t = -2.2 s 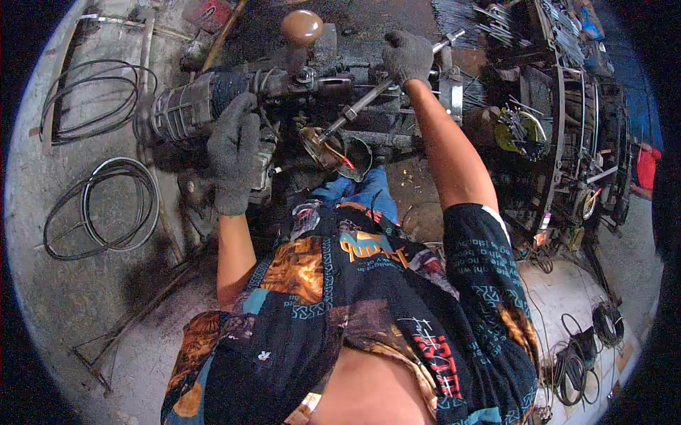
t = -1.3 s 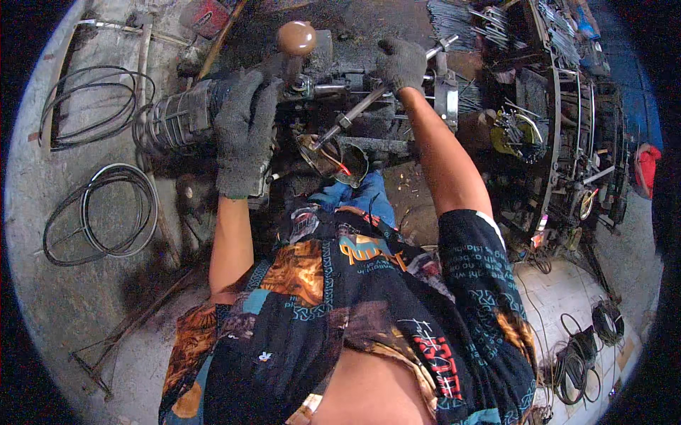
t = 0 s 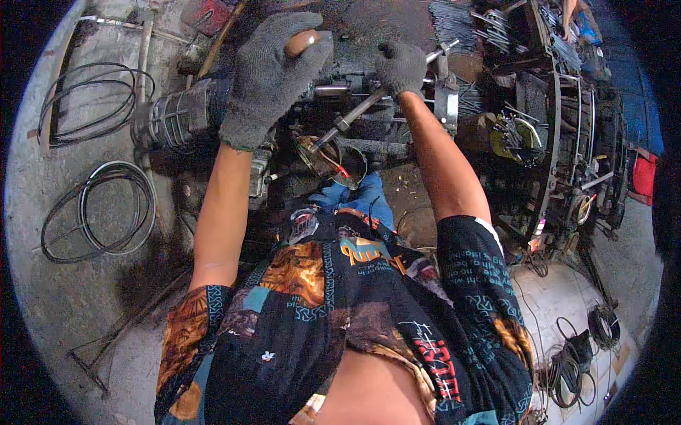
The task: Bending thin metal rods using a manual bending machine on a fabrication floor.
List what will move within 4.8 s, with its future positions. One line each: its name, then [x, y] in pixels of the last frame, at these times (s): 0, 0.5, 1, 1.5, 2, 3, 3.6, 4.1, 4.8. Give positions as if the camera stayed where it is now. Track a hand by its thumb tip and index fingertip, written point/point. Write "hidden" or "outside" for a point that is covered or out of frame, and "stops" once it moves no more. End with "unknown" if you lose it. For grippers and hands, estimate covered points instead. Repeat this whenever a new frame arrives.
gear lever with brown knob: [301, 49] [301, 49] [300, 47] [237, 103] [230, 144] [296, 127] [294, 128] [293, 127] [285, 127]
left hand: [327, 47]/[319, 24] [322, 42]/[318, 25] [327, 40]/[323, 30] [248, 79]/[245, 75] [209, 148]/[213, 147] [327, 154]/[323, 156] [317, 152]/[317, 154] [307, 150]/[316, 150] [287, 144]/[296, 134]

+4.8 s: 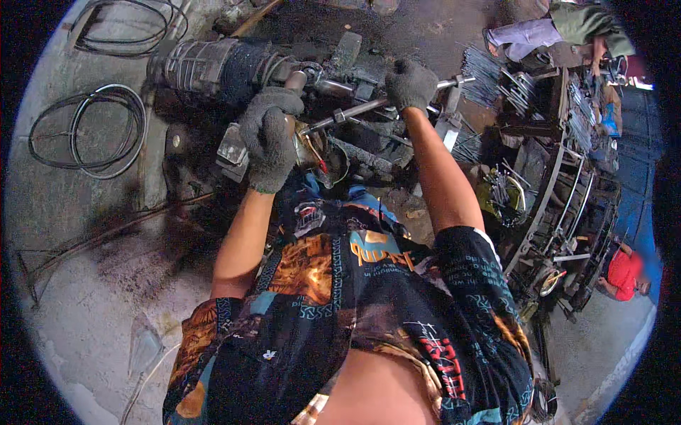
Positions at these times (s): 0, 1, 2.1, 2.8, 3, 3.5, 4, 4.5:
steel vise handle bar with end nuts: [387, 101] [392, 105] [394, 105] [395, 106] [396, 106] stops
right hand: [392, 72]/[398, 68] [399, 75]/[404, 69] [395, 76]/[404, 68] [401, 75]/[407, 69] stops

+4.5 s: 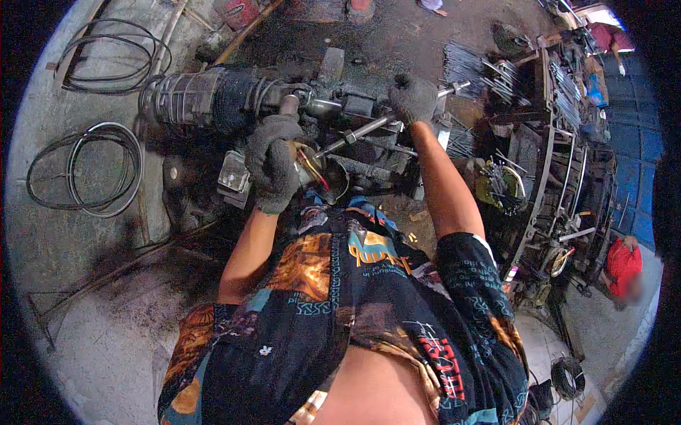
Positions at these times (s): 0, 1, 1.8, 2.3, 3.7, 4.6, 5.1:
gear lever with brown knob: [284, 121] [282, 122] [239, 46] [286, 31] [304, 43] stops
steel vise handle bar with end nuts: [393, 117] [396, 118] [398, 122] [398, 124] [406, 123] stops
left hand: [284, 135]/[295, 127] [277, 140]/[288, 129] [214, 3]/[225, 13] outside [273, 118]/[271, 101] [272, 197]/[267, 188] [271, 215]/[260, 212]
right hand: [393, 87]/[396, 80] [397, 90]/[402, 84] [397, 98]/[401, 94] [397, 101]/[406, 102] [406, 94]/[411, 91] [409, 96]/[415, 90] [416, 90]/[421, 79]

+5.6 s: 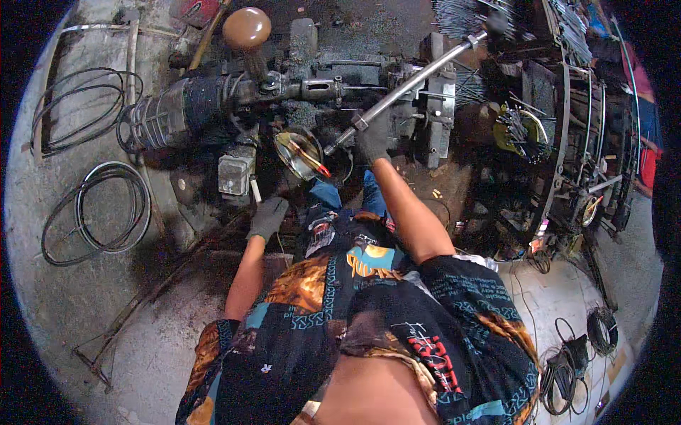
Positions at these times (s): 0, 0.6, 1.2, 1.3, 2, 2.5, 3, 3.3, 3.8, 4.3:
steel vise handle bar with end nuts: [409, 86] [409, 86] [416, 87] [419, 84] [389, 62] [411, 80] [412, 79] [425, 82] stops
thin metal rod: [364, 87] [364, 87] [364, 87] [364, 87] [364, 87] [364, 87] [364, 87] [364, 87] [380, 99] hidden
left hand: [285, 205]/[281, 201] [266, 219]/[264, 220] [271, 193]/[268, 193] [270, 190]/[266, 189] [281, 208]/[278, 207] [278, 202]/[273, 198] [265, 168]/[260, 162] [243, 128]/[236, 116] [371, 80]/[365, 66] [373, 81]/[366, 70]
right hand: [352, 115]/[375, 100] [311, 105]/[326, 82] [381, 109]/[361, 140] [410, 136]/[397, 166] [318, 23]/[324, 19] [443, 88]/[438, 85] [380, 50]/[384, 47] [383, 74]/[383, 59] [408, 86]/[399, 84] [485, 108]/[487, 103]

